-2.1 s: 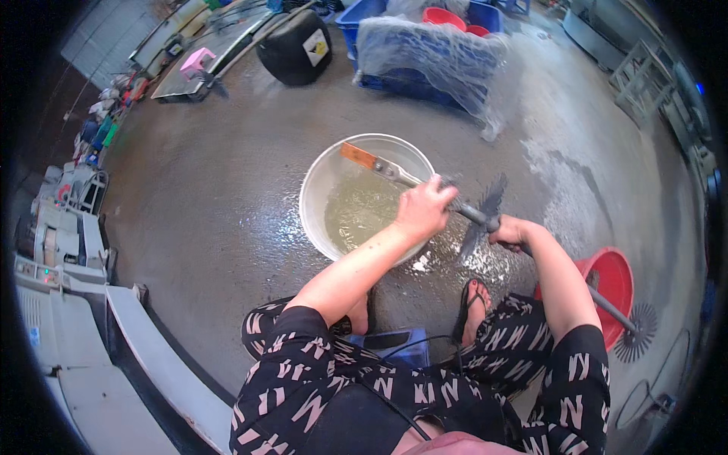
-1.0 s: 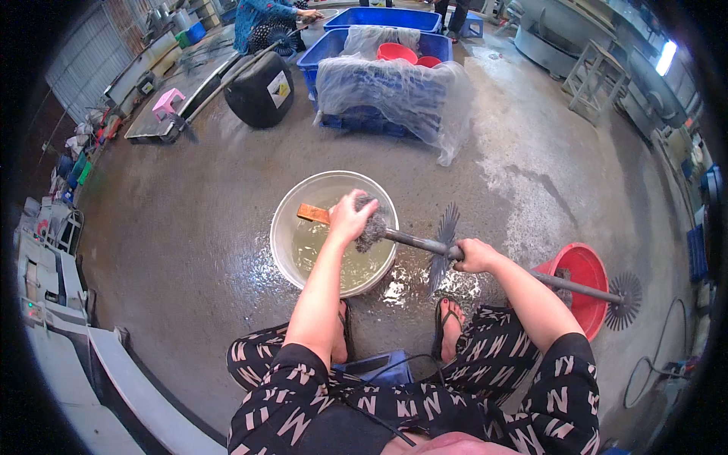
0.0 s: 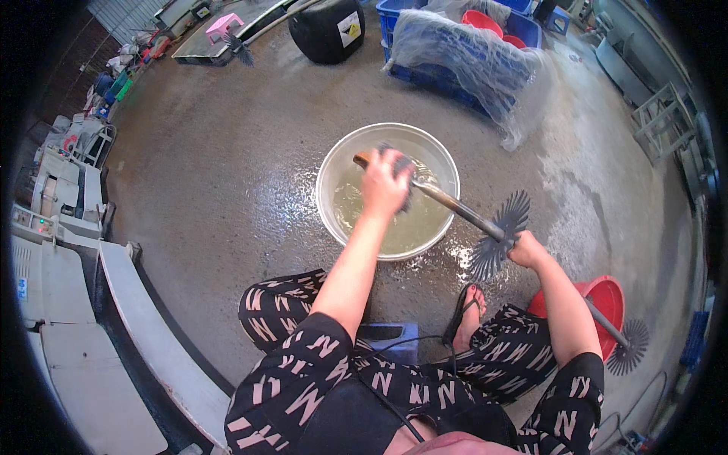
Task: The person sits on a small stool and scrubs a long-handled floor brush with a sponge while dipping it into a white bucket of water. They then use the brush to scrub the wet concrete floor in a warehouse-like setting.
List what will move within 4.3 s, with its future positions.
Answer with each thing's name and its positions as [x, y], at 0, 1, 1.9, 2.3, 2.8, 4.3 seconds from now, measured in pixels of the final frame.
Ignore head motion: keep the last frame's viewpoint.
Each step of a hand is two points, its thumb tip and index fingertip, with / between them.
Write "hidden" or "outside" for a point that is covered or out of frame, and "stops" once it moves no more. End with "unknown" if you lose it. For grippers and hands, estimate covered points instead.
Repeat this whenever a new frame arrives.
gray steel wool scrubber: [400, 174] [377, 154] [370, 162] [375, 153] [380, 149] [407, 164]
left hand: [412, 168]/[398, 157] [391, 154]/[383, 141] [380, 143]/[369, 133] [387, 140]/[375, 129] [393, 144]/[382, 129] [416, 150]/[417, 138]
right hand: [504, 250]/[506, 247] [513, 250]/[515, 247] [506, 268]/[507, 260] [508, 254]/[510, 249] [501, 257]/[504, 244] [514, 227]/[517, 239]

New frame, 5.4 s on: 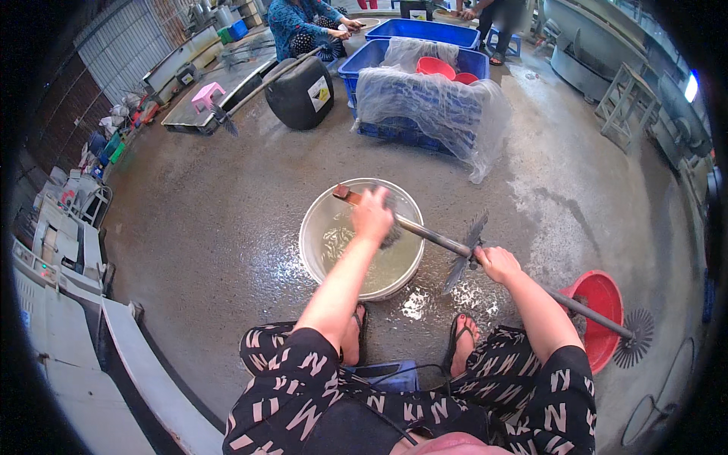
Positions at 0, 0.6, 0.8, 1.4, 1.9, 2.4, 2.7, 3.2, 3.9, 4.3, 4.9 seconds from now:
gray steel wool scrubber: [387, 221] [368, 270] [365, 224] [375, 221] [376, 222] [365, 216] [364, 216] [374, 221] [381, 223] [375, 219] [356, 208]
left hand: [395, 215]/[393, 203] [367, 276]/[374, 267] [372, 222]/[375, 209] [378, 219]/[382, 206] [374, 219]/[380, 209] [372, 216]/[377, 204] [371, 211]/[376, 201] [372, 214]/[378, 202] [381, 212]/[385, 202] [375, 206]/[379, 196] [364, 207]/[369, 198]
right hand: [474, 250]/[481, 261] [475, 251]/[484, 262] [478, 253]/[487, 263] [473, 254]/[485, 264] [469, 259]/[484, 262] [466, 269]/[485, 260] stops

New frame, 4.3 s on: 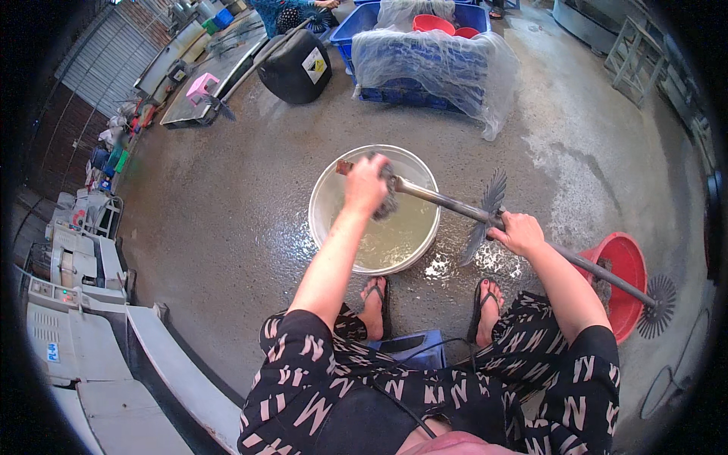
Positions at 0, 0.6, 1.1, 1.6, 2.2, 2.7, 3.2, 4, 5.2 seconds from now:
gray steel wool scrubber: [383, 189] [362, 179] [372, 180] [369, 180] [393, 202] [365, 188] [366, 199] [380, 203] [396, 193]
left hand: [382, 175]/[385, 164] [371, 178]/[375, 167] [385, 182]/[391, 172] [377, 180]/[381, 167] [384, 196]/[387, 181] [372, 183]/[369, 172] [368, 186]/[368, 174] [380, 215]/[388, 209] [402, 197]/[403, 180]
right hand: [485, 232]/[505, 222] [486, 231]/[505, 222] [490, 231]/[510, 225] [490, 230]/[509, 224] [496, 218]/[509, 225] [495, 218]/[508, 225] [495, 220]/[512, 225] [499, 216]/[511, 222] [502, 213]/[513, 221]

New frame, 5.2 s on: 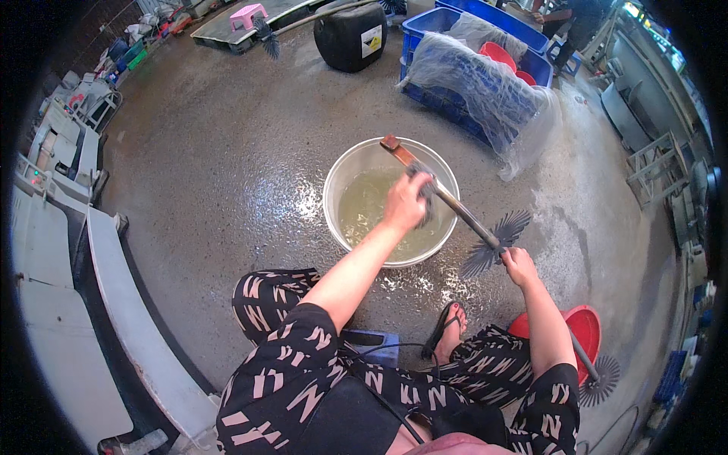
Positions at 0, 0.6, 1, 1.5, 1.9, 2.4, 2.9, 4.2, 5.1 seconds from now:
gray steel wool scrubber: [422, 193] [411, 170] [358, 168] [365, 171] [372, 190] [377, 164] [380, 171] [381, 165] [377, 146]
left hand: [425, 199]/[434, 185] [412, 173]/[422, 158] [366, 163]/[376, 153] [373, 161]/[376, 147] [376, 173]/[373, 160] [378, 153]/[375, 140] [380, 162]/[379, 150] [380, 163]/[382, 152] [376, 155]/[386, 149]
right hand: [503, 250]/[508, 261] [504, 254]/[509, 262] [502, 252]/[508, 260] [495, 260]/[509, 263] [490, 265]/[507, 262] [485, 277]/[507, 259] [489, 274]/[507, 256] [497, 272]/[512, 255] [497, 272]/[513, 254]

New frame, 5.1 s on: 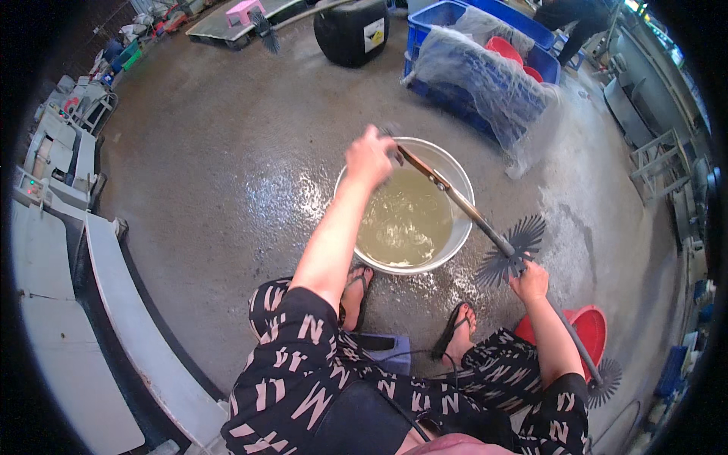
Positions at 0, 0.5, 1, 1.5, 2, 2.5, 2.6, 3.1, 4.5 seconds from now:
long metal pole with round bristle discs: [515, 259] [513, 260] [509, 256] [505, 249] [505, 253] [509, 258] [510, 256] [512, 249] [514, 257]
gray steel wool scrubber: [388, 149] [399, 161] [414, 166] [422, 172] [431, 179] [472, 210] [452, 195] [439, 176] [435, 202]
left hand: [387, 158]/[397, 152] [401, 152]/[411, 144] [423, 173]/[435, 163] [377, 237]/[381, 229] [442, 183]/[444, 167] [468, 212]/[477, 203] [456, 194]/[464, 184] [453, 177]/[454, 165] [447, 206]/[442, 192]
right hand: [509, 275]/[524, 257] [504, 277]/[522, 263] [499, 274]/[519, 258] [500, 273]/[519, 261] [509, 269]/[514, 263] [509, 273]/[517, 267] [507, 272]/[516, 265] [503, 263]/[522, 253] [507, 272]/[519, 273]

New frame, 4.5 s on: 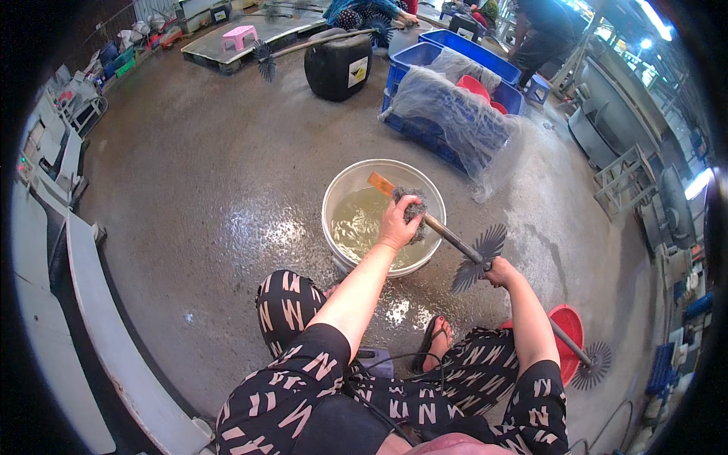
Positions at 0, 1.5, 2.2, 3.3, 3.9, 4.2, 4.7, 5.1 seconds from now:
gray steel wool scrubber: [411, 210] [411, 210] [411, 209] [410, 210] [363, 212] [361, 245] [373, 182] [392, 202]
left hand: [422, 214]/[417, 202] [421, 213]/[415, 201] [421, 213]/[416, 200] [422, 212]/[416, 200] [366, 206]/[360, 195] [368, 244]/[373, 236] [381, 177]/[384, 168] [389, 187]/[393, 177]

